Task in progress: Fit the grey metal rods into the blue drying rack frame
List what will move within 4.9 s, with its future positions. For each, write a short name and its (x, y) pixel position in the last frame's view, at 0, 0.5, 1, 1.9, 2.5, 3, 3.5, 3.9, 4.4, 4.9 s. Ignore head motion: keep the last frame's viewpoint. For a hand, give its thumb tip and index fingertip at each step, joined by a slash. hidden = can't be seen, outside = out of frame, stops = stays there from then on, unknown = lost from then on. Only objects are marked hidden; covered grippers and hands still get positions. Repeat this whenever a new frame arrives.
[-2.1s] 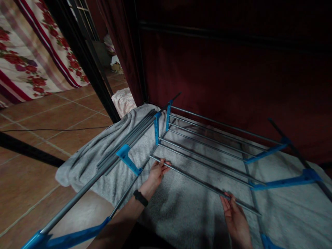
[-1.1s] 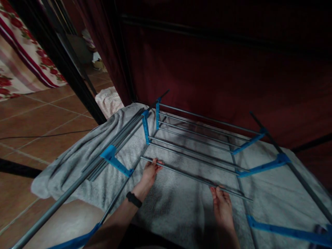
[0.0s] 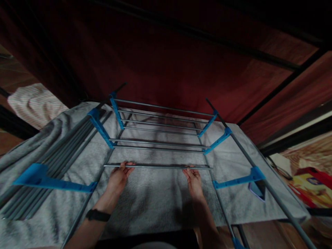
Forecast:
left hand: (125, 164)/(126, 161) (125, 163)/(127, 162) (126, 166)/(127, 163) (125, 169)/(124, 168) (122, 167)/(122, 169) (116, 166)/(115, 169) (109, 168)/(112, 168) stops

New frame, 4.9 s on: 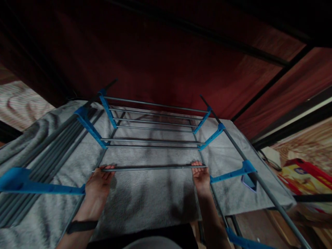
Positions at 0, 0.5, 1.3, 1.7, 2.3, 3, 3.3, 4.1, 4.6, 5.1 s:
grey metal rod: (155, 167) (151, 168) (161, 168) (162, 169) (163, 168) (159, 163) (161, 162) (159, 164) (155, 159) (156, 159)
left hand: (103, 170)/(104, 168) (123, 170)/(122, 167) (153, 177)/(155, 177) (144, 175)/(152, 168) (139, 175)/(148, 168) (113, 172)/(104, 168) unknown

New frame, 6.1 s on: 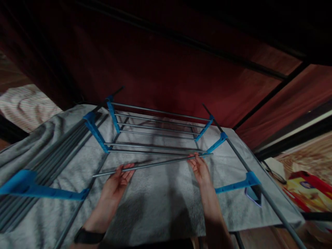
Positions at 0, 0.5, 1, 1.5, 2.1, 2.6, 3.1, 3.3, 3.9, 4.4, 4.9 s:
grey metal rod: (158, 164) (151, 169) (150, 170) (151, 171) (153, 172) (159, 170) (158, 172) (158, 173) (156, 172) (151, 170) (149, 169)
left hand: (121, 170)/(122, 166) (120, 167)/(119, 166) (119, 169)/(118, 169) (115, 172)/(118, 171) (113, 171)/(113, 169) (112, 168)/(108, 167) (111, 170)/(108, 168) (109, 169)/(107, 169) (118, 170)/(115, 169) (112, 168)/(108, 170) (125, 171)/(121, 168)
right hand: (193, 155)/(194, 155) (189, 167)/(191, 166) (185, 169)/(189, 169) (184, 171)/(189, 169) unknown

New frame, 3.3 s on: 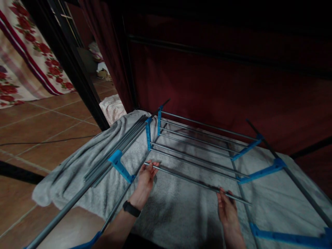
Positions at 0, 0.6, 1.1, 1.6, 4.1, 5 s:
grey metal rod: (190, 181) (188, 179) (185, 176) (183, 174) (188, 168) (188, 176)
left hand: (152, 163)/(151, 163) (157, 166)/(156, 165) (154, 163)/(152, 163) (163, 169)/(161, 165) (152, 168)/(146, 164) (149, 157)/(145, 159)

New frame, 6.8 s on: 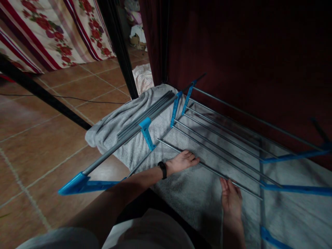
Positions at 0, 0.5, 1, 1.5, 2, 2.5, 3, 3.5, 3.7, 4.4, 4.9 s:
grey metal rod: (201, 164) (202, 165) (203, 165) (198, 162) (202, 159) (212, 157) (219, 156) (219, 153) (219, 151) (214, 147) (215, 148)
left hand: (190, 161)/(200, 164) (190, 161)/(199, 162) (189, 162)/(198, 161) (191, 161)/(194, 159) (188, 156)/(193, 155) (184, 152)/(185, 150) (188, 149)/(190, 148) (189, 146)/(193, 144) (190, 145)/(194, 144) (192, 141)/(192, 139) (190, 141)/(191, 139)
right hand: (229, 181)/(232, 185) (229, 184)/(233, 184) (230, 184)/(235, 185) (231, 182)/(235, 182) (251, 179)/(249, 181) (282, 178)/(284, 180) (290, 173)/(287, 176) (289, 174)/(289, 175) (289, 174)/(289, 175) (290, 175)/(291, 176) (278, 171)/(278, 173)

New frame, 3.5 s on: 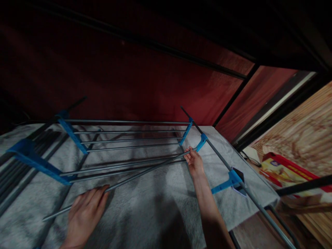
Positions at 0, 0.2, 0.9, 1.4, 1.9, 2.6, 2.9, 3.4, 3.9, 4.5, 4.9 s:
grey metal rod: (144, 172) (143, 171) (136, 171) (138, 171) (141, 182) (141, 188) (140, 188) (143, 187) (144, 189) (141, 192) (139, 188)
left hand: (107, 195)/(111, 188) (105, 194)/(111, 187) (103, 188)/(107, 183) (104, 188)/(107, 182) (113, 197)/(117, 192) (118, 200)/(119, 198) (114, 198)/(118, 195) (86, 202)/(87, 198) (87, 207)/(82, 204) (80, 212)/(80, 209) (74, 214)/(69, 212)
right hand: (189, 149)/(190, 149) (190, 149)/(190, 149) (190, 149)/(191, 149) (184, 152)/(185, 153) (190, 164)/(183, 165) (184, 169)/(183, 173) (173, 180)/(176, 178) (178, 179)/(181, 181) (175, 180)/(179, 182) (174, 179)/(178, 181) (183, 167)/(182, 168)

